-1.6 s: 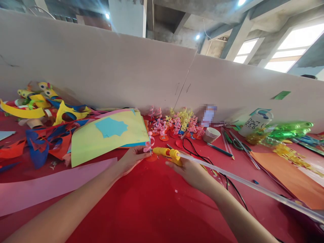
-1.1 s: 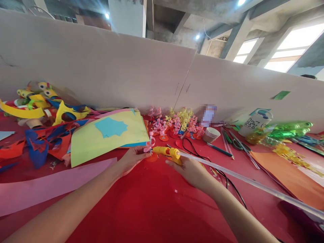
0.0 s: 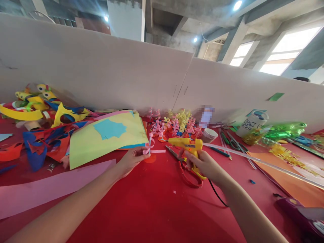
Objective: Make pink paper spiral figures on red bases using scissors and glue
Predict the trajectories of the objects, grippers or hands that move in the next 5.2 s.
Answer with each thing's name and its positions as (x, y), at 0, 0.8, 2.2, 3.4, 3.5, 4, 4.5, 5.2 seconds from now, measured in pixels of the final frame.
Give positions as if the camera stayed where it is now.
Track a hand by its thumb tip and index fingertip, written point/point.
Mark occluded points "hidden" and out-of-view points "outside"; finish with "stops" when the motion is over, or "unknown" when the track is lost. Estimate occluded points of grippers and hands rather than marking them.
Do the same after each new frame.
yellow hot glue gun: (189, 147) (212, 158) stops
pink paper spiral figure on red base: (149, 148) (152, 151) (157, 168) (159, 167) (160, 167) (161, 167) (160, 165) (159, 164)
left hand: (151, 155)/(150, 153) (152, 158)/(152, 151) (158, 167)/(158, 158) (157, 171)/(155, 147) (157, 169)/(155, 147) (157, 167)/(154, 150) (158, 164)/(156, 155) (156, 165)/(157, 159)
right hand: (184, 151)/(181, 158) (214, 154)/(218, 162) (157, 163)/(157, 167) (156, 158)/(156, 156) (156, 159)/(155, 153) (161, 159)/(158, 159) (165, 161)/(160, 159) (160, 166)/(161, 162)

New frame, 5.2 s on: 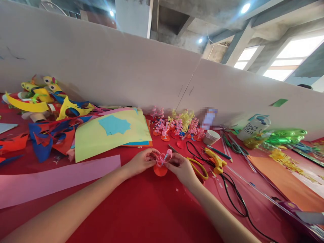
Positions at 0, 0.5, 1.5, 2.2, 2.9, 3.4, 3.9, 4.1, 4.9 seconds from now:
yellow hot glue gun: (216, 159) (216, 159) (216, 159) (216, 159) (216, 159) (215, 159) (219, 147) (220, 143) (177, 154)
pink paper spiral figure on red base: (162, 162) (162, 162) (164, 154) (164, 154) (159, 148) (157, 148) (156, 146) (155, 145) (150, 142)
left hand: (159, 163)/(160, 156) (160, 162)/(160, 159) (164, 162)/(163, 159) (165, 162)/(163, 161) (161, 156)/(158, 156) (159, 155)/(156, 155) (158, 155)/(156, 153) (158, 153)/(154, 152) (154, 149)/(152, 147)

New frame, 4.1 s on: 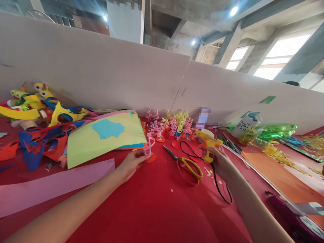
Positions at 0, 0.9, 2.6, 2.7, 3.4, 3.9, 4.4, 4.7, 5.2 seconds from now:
yellow hot glue gun: (209, 142) (168, 156) (166, 157) (167, 157) (191, 156) (206, 156) stops
right hand: (204, 145)/(201, 148) (164, 163)/(165, 164) (164, 164)/(165, 165) (165, 164)/(166, 166) unknown

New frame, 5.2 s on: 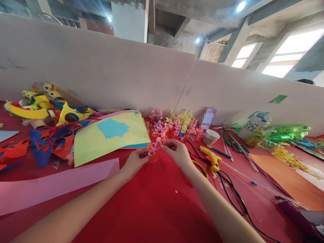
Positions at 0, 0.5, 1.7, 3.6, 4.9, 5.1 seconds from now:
yellow hot glue gun: (212, 157) (212, 157) (212, 157) (213, 151) (170, 166) (170, 167)
left hand: (153, 156)/(153, 154) (153, 155)/(153, 155) (162, 164)/(159, 165) (154, 153)/(153, 152) stops
right hand: (162, 146)/(161, 146) (159, 148)/(158, 149) (160, 147)/(160, 146) (209, 154)/(212, 160) (173, 171)/(169, 168) (174, 172)/(169, 168)

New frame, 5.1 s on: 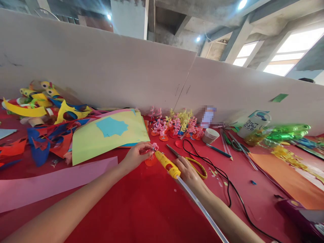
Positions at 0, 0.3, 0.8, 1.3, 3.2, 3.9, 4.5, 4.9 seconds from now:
yellow hot glue gun: (169, 165) (168, 165) (168, 165) (168, 165) (216, 159) stops
right hand: (173, 170)/(168, 167) (173, 171)/(168, 168) (172, 170)/(168, 168) (171, 170)/(168, 168) (215, 154)/(223, 164) (157, 153)/(156, 148) (156, 151)/(155, 152) (156, 151)/(155, 152)

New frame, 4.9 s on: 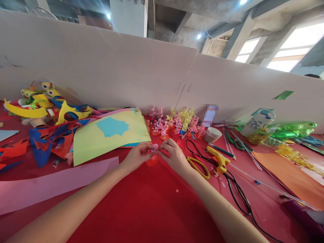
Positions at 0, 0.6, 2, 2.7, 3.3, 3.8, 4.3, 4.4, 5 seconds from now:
pink paper spiral figure on red base: (153, 153) (153, 154) (151, 150) (160, 139) (149, 143) (152, 152) (156, 152) (158, 150) (154, 151)
left hand: (156, 153)/(155, 151) (155, 152)/(155, 151) (152, 147)/(154, 146) (150, 143)/(151, 142) (149, 148)/(149, 146) (152, 155)/(154, 152) (153, 148)/(156, 149) (151, 145)/(152, 145) (152, 145)/(155, 146)
right hand: (157, 151)/(157, 152) (158, 151)/(157, 151) (156, 156)/(161, 155) (164, 148)/(163, 147) (165, 145)/(163, 151) (161, 148)/(163, 152) (158, 157)/(160, 154) (159, 155)/(162, 153) (158, 156)/(160, 156)

